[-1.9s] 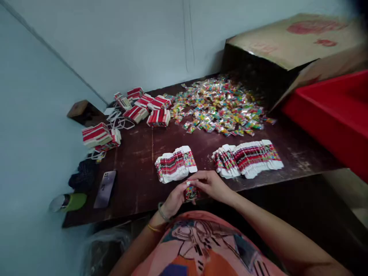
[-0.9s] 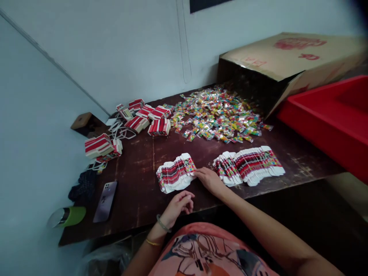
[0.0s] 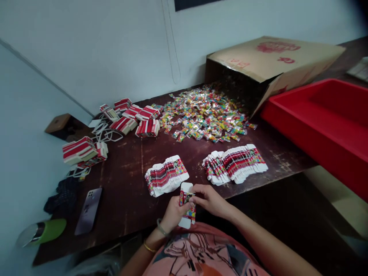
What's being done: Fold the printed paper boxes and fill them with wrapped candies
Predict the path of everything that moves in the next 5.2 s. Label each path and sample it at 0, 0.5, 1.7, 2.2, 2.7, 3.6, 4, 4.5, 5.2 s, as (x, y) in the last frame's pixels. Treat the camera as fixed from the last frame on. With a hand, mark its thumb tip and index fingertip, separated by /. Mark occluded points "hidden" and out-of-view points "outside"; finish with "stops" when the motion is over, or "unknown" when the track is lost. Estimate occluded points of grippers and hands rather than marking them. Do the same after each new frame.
colorful printed paper box: (187, 205) (192, 224) (178, 226) (150, 233) (176, 198) (171, 212) (171, 213) (162, 227) (180, 207)
clear-wrapped colorful candy packet: hidden hidden hidden (179, 139) (181, 178) hidden hidden hidden hidden
left hand: (194, 203)/(190, 206) (193, 218)/(194, 214) (180, 218)/(183, 202) (152, 241)/(152, 230) (183, 206)/(183, 190) (179, 216)/(184, 208) (176, 204)/(183, 200) (164, 219)/(173, 212) (176, 197)/(186, 192)
right hand: (191, 198)/(190, 198) (196, 214)/(195, 210) (184, 197)/(178, 198) (181, 141)/(179, 141) (181, 173)/(180, 175) (178, 211)/(170, 209) (174, 205)/(169, 205) (168, 215)/(161, 216) (182, 198)/(176, 193)

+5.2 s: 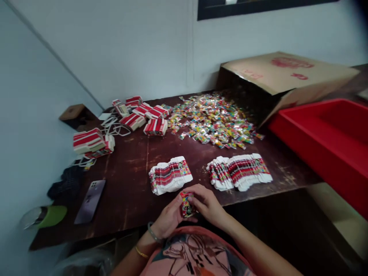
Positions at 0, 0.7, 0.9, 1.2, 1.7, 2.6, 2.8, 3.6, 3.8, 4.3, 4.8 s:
colorful printed paper box: (183, 168) (183, 168) (179, 168) (179, 172) (179, 173) (179, 192) (181, 208) (191, 220) (189, 223) (181, 229) (183, 225)
left hand: (181, 196)/(191, 192) (180, 196)/(183, 194) (170, 201)/(174, 199) (180, 196)/(184, 195) (175, 192)/(180, 190) (183, 196)/(185, 191) (188, 208)/(188, 204) (191, 218)/(189, 210) (185, 214)/(187, 216) (179, 217)/(183, 208) (184, 222)/(191, 220)
right hand: (188, 197)/(182, 192) (181, 180)/(180, 167) (184, 179)/(181, 170) (188, 180)/(185, 176) (188, 188)/(186, 190) (186, 189)/(181, 181) (185, 201)/(184, 199) (196, 211)/(194, 210) (197, 212)/(192, 211) (181, 215)/(180, 223) (182, 213)/(179, 213)

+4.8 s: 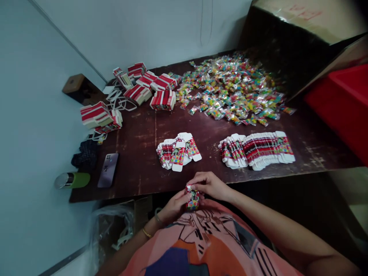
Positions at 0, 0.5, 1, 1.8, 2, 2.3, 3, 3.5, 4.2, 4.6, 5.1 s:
colorful printed paper box: (193, 199) (191, 203) (170, 198) (195, 174) (195, 176) (197, 178) (196, 180) (224, 182) hidden hidden hidden
colorful printed paper box: (178, 156) (178, 156) (178, 156) (178, 156) (178, 156) (178, 156) (178, 156) (178, 154) (186, 183) (193, 178) (203, 187)
left hand: (192, 194)/(199, 193) (189, 194)/(194, 187) (166, 205)/(169, 198) (202, 178)/(199, 164) (190, 167)/(200, 172) (194, 168)/(203, 173) (192, 173)/(200, 174) (196, 166)/(195, 160) (189, 179)/(188, 171) (199, 181)/(199, 169) (204, 181)/(200, 178)
right hand: (191, 186)/(188, 186) (195, 199)/(183, 195) (236, 118)/(234, 115) (199, 167)/(196, 164) (201, 170)/(199, 168) (203, 172)/(201, 168) (199, 171)/(193, 171) (236, 177)/(227, 172) (189, 170)/(184, 163) (194, 179)/(195, 176) (204, 181)/(203, 175)

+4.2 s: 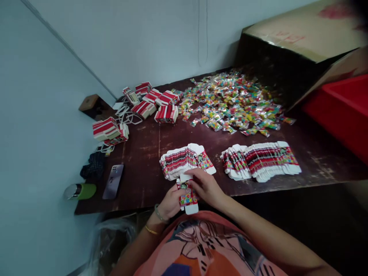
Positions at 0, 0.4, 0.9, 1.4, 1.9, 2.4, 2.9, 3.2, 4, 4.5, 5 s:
colorful printed paper box: (187, 195) (194, 190) (204, 199) (207, 214) (202, 216) (185, 214) (199, 188) (199, 190) (193, 196) (202, 199) hidden
clear-wrapped colorful candy packet: hidden hidden hidden hidden hidden (225, 129) (200, 173) hidden hidden hidden hidden
left hand: (191, 191)/(190, 183) (201, 193)/(201, 181) (206, 193)/(203, 190) (207, 206)/(207, 205) (202, 212)/(203, 192) (179, 218)/(187, 214) (202, 190)/(202, 179) (204, 192)/(204, 185) (194, 184)/(201, 183) (201, 189)/(208, 187) (198, 182)/(202, 181)
right hand: (191, 181)/(186, 174) (196, 191)/(196, 188) (206, 192)/(204, 186) (212, 209)/(209, 204) (202, 206)/(196, 204) (219, 133)/(219, 130) (204, 171)/(205, 169) (202, 180)/(201, 181) (200, 188)/(192, 184) (210, 188)/(202, 182) (210, 174)/(204, 164)

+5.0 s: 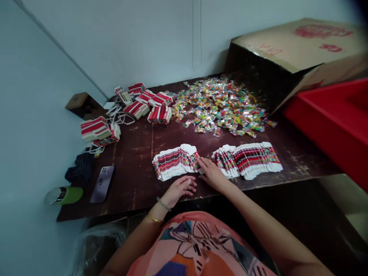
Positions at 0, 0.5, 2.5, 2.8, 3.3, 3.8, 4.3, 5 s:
colorful printed paper box: (196, 161) (187, 186) (205, 208) (202, 211) (192, 201) (182, 194) (184, 183) (187, 185)
left hand: (191, 181)/(195, 181) (197, 189)/(198, 186) (204, 207)/(210, 196) (201, 211)/(210, 204) (188, 196)/(187, 185) (187, 200)/(189, 188) (187, 184)/(189, 183) (196, 190)/(195, 184)
right hand: (203, 174)/(197, 165) (194, 190)/(188, 184) unknown

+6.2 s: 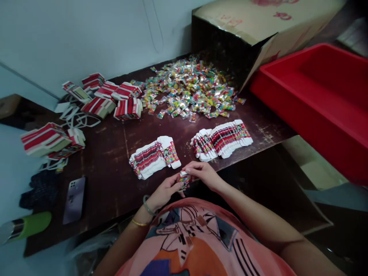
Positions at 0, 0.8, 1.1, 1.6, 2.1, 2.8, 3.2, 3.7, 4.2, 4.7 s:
colorful printed paper box: (184, 180) (186, 184) (185, 183) (183, 185) (179, 188) hidden hidden hidden hidden hidden
colorful printed paper box: (170, 153) (170, 153) (170, 153) (170, 153) (170, 153) (170, 152) (174, 183) (179, 192) (184, 179) (184, 197)
left hand: (184, 184)/(189, 177) (185, 185)/(192, 179) (183, 181)/(190, 177) (182, 183)/(189, 179) (181, 184)/(186, 178) (163, 178)/(167, 176) (181, 186)/(181, 181) (188, 188)/(187, 185) unknown
right hand: (185, 173)/(180, 173) (189, 173)/(184, 170) (187, 174)/(183, 169) (184, 184)/(179, 180) (183, 181)/(176, 176) (174, 168)/(170, 160) (174, 185)/(170, 179) (176, 183)/(178, 186) (187, 188)/(188, 186) (188, 190)/(189, 189)

